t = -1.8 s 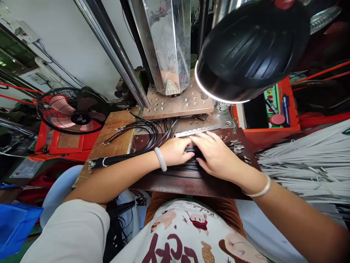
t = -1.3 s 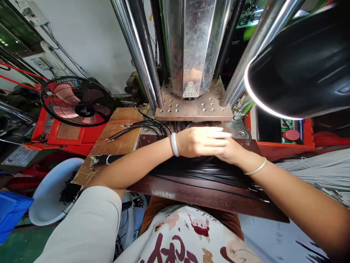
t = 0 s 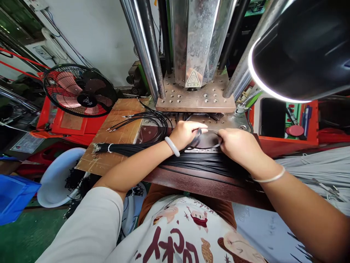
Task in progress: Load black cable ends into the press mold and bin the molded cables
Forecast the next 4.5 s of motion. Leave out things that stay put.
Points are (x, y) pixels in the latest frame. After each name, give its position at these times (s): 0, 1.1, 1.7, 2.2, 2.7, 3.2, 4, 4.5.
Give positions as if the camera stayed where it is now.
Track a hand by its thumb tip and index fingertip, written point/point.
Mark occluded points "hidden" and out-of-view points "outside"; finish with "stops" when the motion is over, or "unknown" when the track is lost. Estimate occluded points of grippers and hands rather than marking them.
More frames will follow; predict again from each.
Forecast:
slotted metal mold bar: (203, 150) (203, 150) (205, 149) (208, 147) (206, 146) (206, 146) (206, 146) (207, 143)
small bunch of black cables: (196, 139) (203, 177) (200, 179) (197, 174) stops
left hand: (206, 131)/(207, 131) (203, 151)/(202, 151) (197, 145)/(202, 149) (197, 145)/(204, 143) (132, 114)/(132, 111) (135, 116)/(134, 112) (138, 117)/(139, 114) (140, 118)/(141, 115)
right hand: (220, 139)/(217, 140) (221, 148)/(216, 150) (214, 152)/(211, 149) (223, 148)/(222, 146) (240, 157)/(239, 159) (229, 147)/(225, 145) (252, 164)/(257, 170) (237, 144)/(235, 142)

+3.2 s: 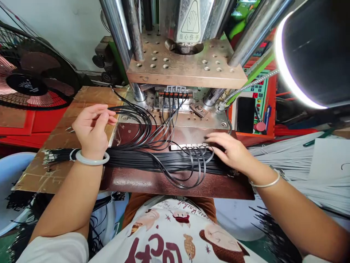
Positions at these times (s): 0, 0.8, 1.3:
left hand: (109, 112)/(107, 106) (113, 113)/(113, 109) (116, 115)/(117, 111)
right hand: (216, 145)/(211, 144) (236, 162)/(239, 166) (220, 141)/(219, 140)

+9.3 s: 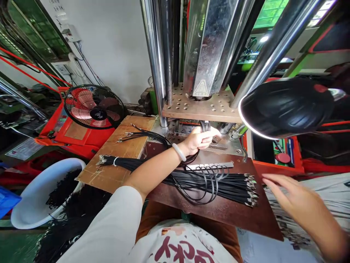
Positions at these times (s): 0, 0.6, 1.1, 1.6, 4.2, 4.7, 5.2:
slotted metal mold bar: (210, 167) (197, 157) (197, 125) (195, 127) hidden hidden hidden
small bunch of black cables: (189, 155) (161, 154) (156, 138) stops
small bunch of black cables: (200, 194) (191, 183) (185, 150) (182, 145) hidden hidden (182, 153)
left hand: (216, 125)/(217, 134) (166, 136)/(167, 139) (183, 135)/(184, 134) unknown

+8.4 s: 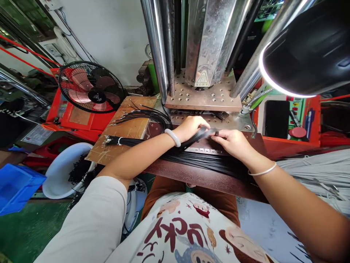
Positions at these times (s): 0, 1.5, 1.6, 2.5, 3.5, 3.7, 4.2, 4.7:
small bunch of black cables: (196, 137) hidden (207, 161) (210, 161) stops

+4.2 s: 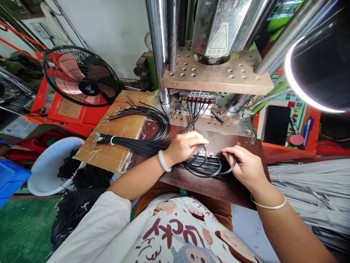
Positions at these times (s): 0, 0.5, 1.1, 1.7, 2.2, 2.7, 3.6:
left hand: (201, 142)/(208, 145) (201, 143)/(208, 145) (201, 142)/(208, 146) (205, 141)/(205, 138) (199, 142)/(207, 143) (203, 145)/(207, 140) (198, 140)/(200, 142)
right hand: (225, 154)/(221, 154) (230, 155)/(224, 152) (232, 157)/(226, 156) (203, 144)/(203, 144) (211, 144)/(208, 147) (202, 151)/(206, 157) (225, 147)/(230, 149)

